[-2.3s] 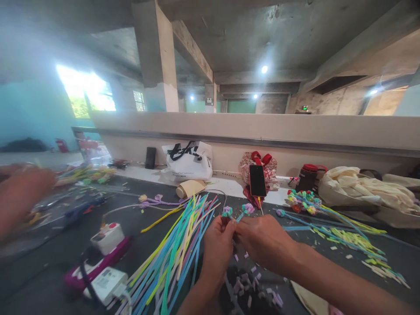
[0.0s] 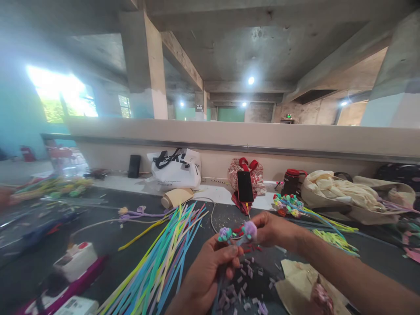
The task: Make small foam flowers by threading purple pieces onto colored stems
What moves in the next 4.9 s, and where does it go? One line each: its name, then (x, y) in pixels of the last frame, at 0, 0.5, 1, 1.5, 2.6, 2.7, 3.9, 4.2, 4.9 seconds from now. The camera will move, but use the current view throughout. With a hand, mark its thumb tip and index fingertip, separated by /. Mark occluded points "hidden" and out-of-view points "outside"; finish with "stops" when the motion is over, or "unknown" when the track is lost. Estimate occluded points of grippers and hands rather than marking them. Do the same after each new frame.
two-flower purple sprig on blue stems: (236, 237) (233, 233) (240, 228) (235, 249) (232, 249) (232, 249) (234, 250) (236, 251) (226, 245)
left hand: (239, 248)/(236, 246) (236, 237)/(230, 242) (237, 239)/(237, 234) (235, 242)/(239, 254) (236, 242)/(235, 251) (236, 242)/(235, 252) (238, 243)/(235, 251) (254, 265)/(248, 272) (232, 238)/(230, 239)
right hand: (251, 239)/(248, 242) (240, 229)/(241, 234) (248, 221)/(250, 226) (240, 243)/(242, 248) (254, 244)/(257, 257) (257, 249)/(257, 259) (257, 265)/(254, 271) (251, 254)/(253, 260) (237, 259)/(234, 269)

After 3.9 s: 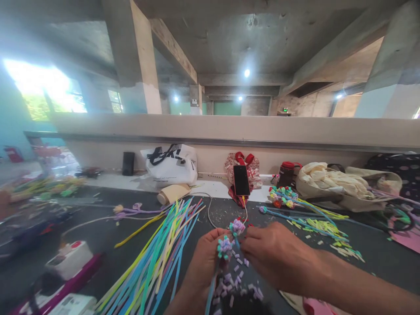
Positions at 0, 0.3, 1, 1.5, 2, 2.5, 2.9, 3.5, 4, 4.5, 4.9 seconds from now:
two-flower purple sprig on blue stems: (230, 241) (232, 242) (222, 237) (223, 238) (218, 236) (216, 233) (220, 227) (225, 221) (224, 219) (220, 219) (219, 221)
left hand: (234, 234)/(231, 242) (249, 254)/(243, 260) (227, 229)/(226, 231) (227, 230)/(226, 228) (218, 226)/(219, 216) (215, 222)/(215, 213) (218, 224)/(220, 217) (226, 228)/(223, 225) (226, 226)/(224, 221) (223, 225)/(222, 223) (223, 227)/(221, 227)
right hand: (252, 254)/(249, 260) (246, 244)/(248, 249) (232, 249)/(230, 258) (231, 252)/(228, 254) (227, 251)/(223, 255) (219, 233)/(219, 247) (223, 226)/(225, 236) (227, 221)/(229, 230) (226, 221)/(229, 231) (228, 231)/(224, 239) (233, 238)/(228, 239)

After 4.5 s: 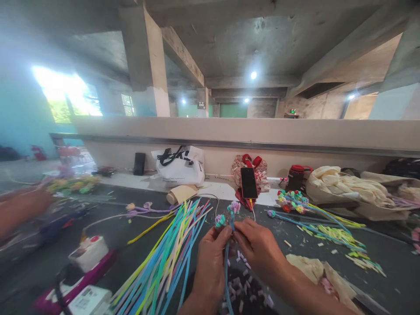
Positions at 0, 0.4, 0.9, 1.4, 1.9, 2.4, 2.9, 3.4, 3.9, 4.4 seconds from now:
two-flower purple sprig on blue stems: (229, 221) (228, 223) (242, 235) (247, 236) (233, 232) (230, 229) (231, 226) (229, 224) (236, 221) (232, 221)
left hand: (232, 227)/(231, 226) (233, 229)/(231, 229) (253, 248)/(253, 250) (249, 243)/(249, 245) (237, 233)/(232, 234) (236, 232)/(233, 236) (236, 231)/(235, 233) (236, 229)/(233, 232) (240, 229)/(239, 227) (235, 228)/(234, 230)
right hand: (237, 234)/(234, 242) (242, 242)/(237, 242) (256, 238)/(256, 244) (253, 244)/(255, 251) (238, 245)/(243, 262) (235, 231)/(235, 230) (234, 227)/(235, 228) (236, 225)/(237, 233) (240, 222)/(241, 224) (240, 225)/(237, 228)

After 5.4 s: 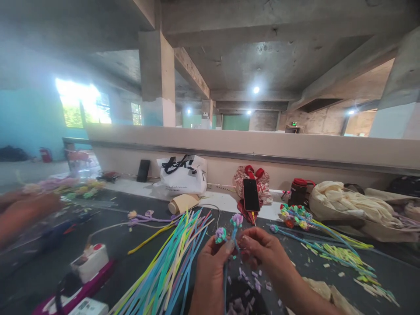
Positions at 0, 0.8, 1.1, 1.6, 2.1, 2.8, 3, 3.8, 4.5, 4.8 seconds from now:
two-flower purple sprig on blue stems: (231, 235) (246, 228) (245, 255) (243, 261) (249, 265) (228, 246) (222, 241) (233, 250) (235, 252) (237, 254)
left hand: (236, 241)/(232, 240) (238, 242)/(240, 237) (250, 249)/(248, 246) (256, 259)/(256, 253) (260, 261)/(256, 258) (225, 240)/(224, 238) (220, 236)/(220, 233) (232, 242)/(230, 242) (234, 242)/(234, 242) (240, 247)/(238, 244)
right hand: (242, 240)/(241, 245) (250, 231)/(249, 240) (253, 253)/(259, 262) (258, 260)/(262, 269) (271, 274)/(273, 287) (245, 279)/(236, 279) (244, 276)/(234, 257) (259, 257)/(255, 262) (246, 260)/(234, 277) (245, 266)/(247, 277)

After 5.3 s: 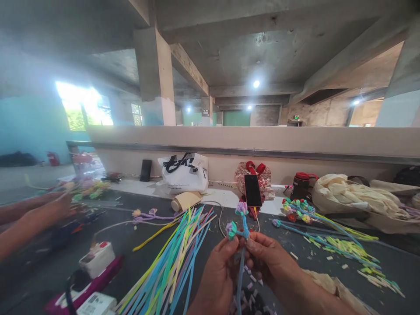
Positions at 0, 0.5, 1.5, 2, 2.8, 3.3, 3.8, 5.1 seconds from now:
left hand: (242, 242)/(243, 238) (238, 239)/(242, 245) (238, 237)/(238, 235) (238, 239)/(238, 237) (242, 241)/(245, 238) (249, 246)/(251, 243) (248, 245)/(250, 249) (249, 245)/(245, 256)
right hand: (247, 242)/(246, 250) (238, 242)/(239, 252) (241, 241)/(239, 237) (238, 245)/(239, 245) (243, 241)/(249, 251) (250, 244)/(255, 254) (251, 248)/(255, 256) (299, 230)/(295, 233)

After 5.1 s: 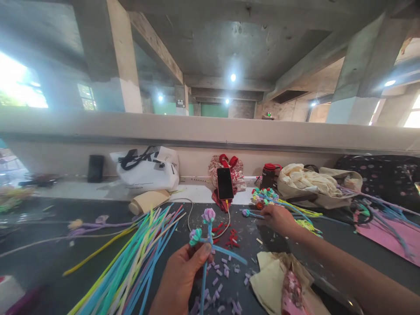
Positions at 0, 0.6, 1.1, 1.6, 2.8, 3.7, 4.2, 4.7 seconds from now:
two-flower purple sprig on blue stems: (207, 238) (201, 237) (187, 230) (180, 230) (184, 232) (188, 233) (189, 233) (182, 230)
single purple flower on blue stem: (256, 216) (248, 204) (198, 227) (192, 230) (206, 229) (204, 231) (209, 225) (207, 225)
left hand: (211, 244)/(208, 256) (204, 241)/(205, 253) (192, 233)/(194, 232) (186, 235)/(186, 233) (188, 235)/(190, 229) (190, 239)/(193, 236) (191, 242)/(192, 235) (187, 237)/(193, 232)
right hand: (265, 218)/(261, 221) (253, 206)/(253, 209) (198, 236)/(204, 242) (189, 239)/(195, 248) (188, 248)/(200, 259) (192, 245)/(202, 259) (194, 249)/(196, 258) (194, 241)/(199, 257)

